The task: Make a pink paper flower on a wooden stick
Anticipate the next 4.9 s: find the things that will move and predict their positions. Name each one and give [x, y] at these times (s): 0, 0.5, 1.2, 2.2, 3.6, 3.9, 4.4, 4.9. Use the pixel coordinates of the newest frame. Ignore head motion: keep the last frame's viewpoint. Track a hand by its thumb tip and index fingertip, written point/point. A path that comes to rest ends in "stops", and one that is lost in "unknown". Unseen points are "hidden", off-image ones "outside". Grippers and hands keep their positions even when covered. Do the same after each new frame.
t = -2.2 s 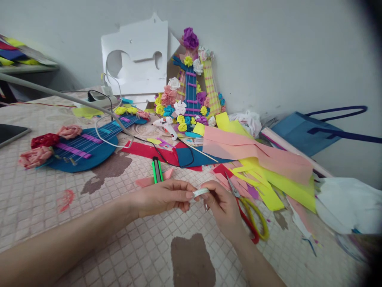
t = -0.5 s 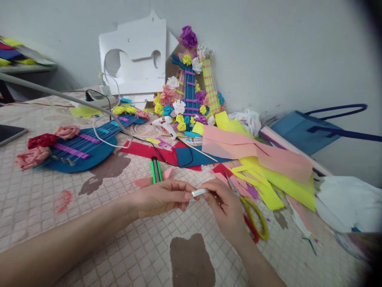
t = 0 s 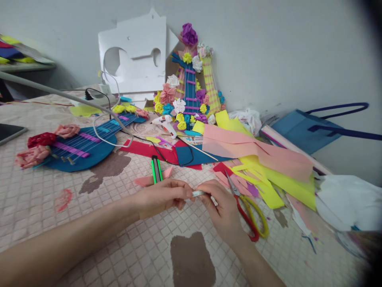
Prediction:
small white tape roll: [198, 194] [200, 193] [199, 194] [197, 195] [196, 195] [194, 198] [191, 200] [187, 202]
left hand: [195, 197]/[193, 200] [195, 198]/[197, 197] [194, 198]/[196, 198] [192, 198]/[192, 199] [192, 191]/[191, 184] [191, 190]/[189, 189] [186, 184]/[185, 189] [184, 187]/[188, 182]
right hand: [202, 195]/[196, 195] [206, 192]/[200, 195] [203, 195]/[197, 197] [201, 195]/[196, 198] [199, 189]/[198, 192] [197, 191]/[195, 193] [195, 191]/[193, 197] [190, 197]/[190, 189]

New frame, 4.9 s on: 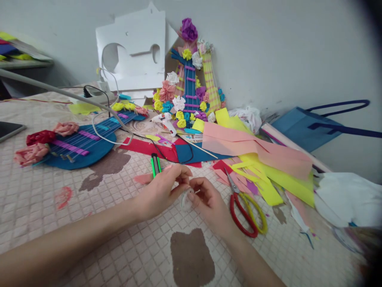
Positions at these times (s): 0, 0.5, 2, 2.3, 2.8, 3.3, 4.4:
small white tape roll: [187, 199] [188, 198] [185, 202] [178, 207] hidden hidden hidden
green utility knife: [156, 167] [156, 167] [156, 167] [156, 167] [156, 167] [151, 177] [167, 177]
small folded pink paper: [144, 179] [144, 179] [144, 179] [142, 182] [160, 172] [161, 172] [152, 176]
left hand: [184, 184]/[188, 179] [184, 182]/[190, 177] [152, 169]/[148, 170] [151, 174]/[145, 177] [151, 175]/[147, 175] [151, 174]/[150, 174] [155, 174]/[151, 175]
right hand: [190, 194]/[190, 186] [191, 195]/[187, 188] [189, 195]/[191, 196] [181, 198]/[184, 198] [162, 199]/[160, 202] [161, 203]/[155, 212] [177, 193]/[171, 193]

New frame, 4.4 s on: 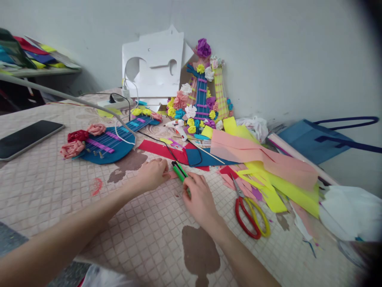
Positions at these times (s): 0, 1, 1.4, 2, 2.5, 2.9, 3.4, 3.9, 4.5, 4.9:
small white tape roll: hidden hidden [199, 192] [192, 190] [192, 192] [193, 194] [193, 194] [188, 190] [190, 187] [191, 187]
green utility knife: [181, 176] [214, 164] [220, 171] stops
small folded pink paper: [171, 174] [178, 174] [198, 166] [196, 169] [194, 172] stops
left hand: [169, 174]/[165, 174] [171, 175]/[170, 176] [193, 168]/[187, 170] [194, 173]/[187, 175] [195, 176]/[189, 177] [193, 178]/[189, 178] [193, 179]/[189, 179] [193, 174]/[187, 174] stops
right hand: [188, 191]/[183, 191] [219, 170]/[219, 171] [198, 181]/[200, 183] [193, 179]/[193, 183] [193, 180]/[193, 183] [192, 180]/[190, 181] [191, 181]/[191, 183] [191, 183]/[191, 175] [193, 178]/[192, 174] [194, 177]/[191, 172]

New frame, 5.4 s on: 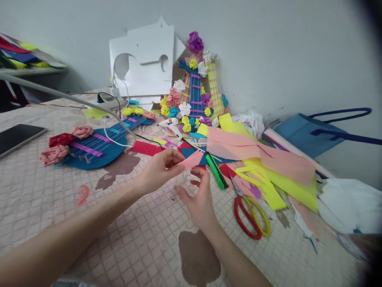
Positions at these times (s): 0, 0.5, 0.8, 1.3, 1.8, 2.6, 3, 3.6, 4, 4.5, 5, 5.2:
small white tape roll: [184, 179] [185, 181] [183, 186] [184, 189] [181, 193] [182, 198] [183, 197] [184, 193] [183, 197] [182, 198] [180, 188] [179, 185]
small folded pink paper: [187, 163] [187, 168] [187, 170] [186, 173] [185, 178] [185, 184] [188, 183] [189, 180] [189, 182] [188, 184] [187, 172] [187, 170]
left hand: [185, 167]/[183, 163] [186, 170]/[184, 165] [187, 172]/[185, 166] [187, 176]/[185, 170] [186, 180]/[186, 173] [188, 185]/[186, 182] [190, 189]/[189, 184] [186, 179]/[188, 182] [187, 181]/[187, 185] [187, 183]/[185, 187] [182, 172]/[180, 176] [180, 170]/[180, 173]
right hand: [179, 186]/[192, 171] [183, 186]/[181, 172] [183, 186]/[182, 172] [180, 186]/[183, 173] [196, 184]/[192, 175] [193, 186]/[186, 186] [195, 185]/[191, 186] [197, 184]/[194, 187] [195, 183]/[192, 183] [194, 185]/[191, 185] [194, 184]/[191, 184] [180, 191]/[182, 188]

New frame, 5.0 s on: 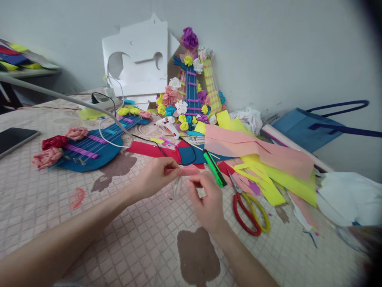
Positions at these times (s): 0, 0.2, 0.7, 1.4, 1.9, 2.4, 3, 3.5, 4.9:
small white tape roll: [177, 187] [176, 184] [181, 180] [183, 181] [183, 180] [184, 187] [179, 190] [184, 186] [183, 179]
left hand: [178, 171]/[177, 175] [176, 169]/[177, 173] [178, 167]/[176, 172] [184, 170]/[178, 174] [182, 167]/[175, 174] [186, 174]/[178, 179] [184, 174]/[184, 172] [185, 178]/[185, 179] [183, 171]/[179, 173]
right hand: [191, 183]/[188, 183] [177, 190]/[179, 187] [184, 187]/[185, 188] [184, 186]/[186, 190] [184, 184]/[185, 191] [193, 179]/[186, 176] [191, 179]/[186, 180] [191, 180]/[187, 179] [187, 184]/[187, 188]

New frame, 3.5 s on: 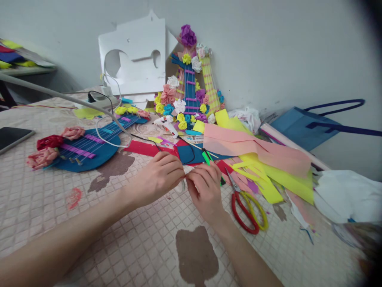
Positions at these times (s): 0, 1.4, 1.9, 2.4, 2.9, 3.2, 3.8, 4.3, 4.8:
small white tape roll: [182, 186] [182, 178] [180, 177] [177, 179] [178, 175] [180, 176] [179, 175] [181, 176] [182, 178]
small folded pink paper: [186, 175] [183, 166] [181, 166] [179, 165] [182, 160] [182, 159] [179, 159] [177, 163] [177, 167]
left hand: [183, 177]/[183, 178] [181, 171]/[177, 172] [179, 169]/[177, 171] [175, 168]/[171, 174] [173, 162]/[173, 166] [175, 161]/[174, 165] [176, 164]/[173, 170] [178, 166]/[173, 169] [179, 168]/[175, 170]
right hand: [190, 179]/[186, 178] [186, 183]/[185, 188] [183, 183]/[181, 186] [179, 187]/[179, 187] [179, 185]/[177, 182] [178, 186]/[178, 182] [180, 185]/[180, 185] [183, 182]/[183, 185] [183, 182]/[184, 187]

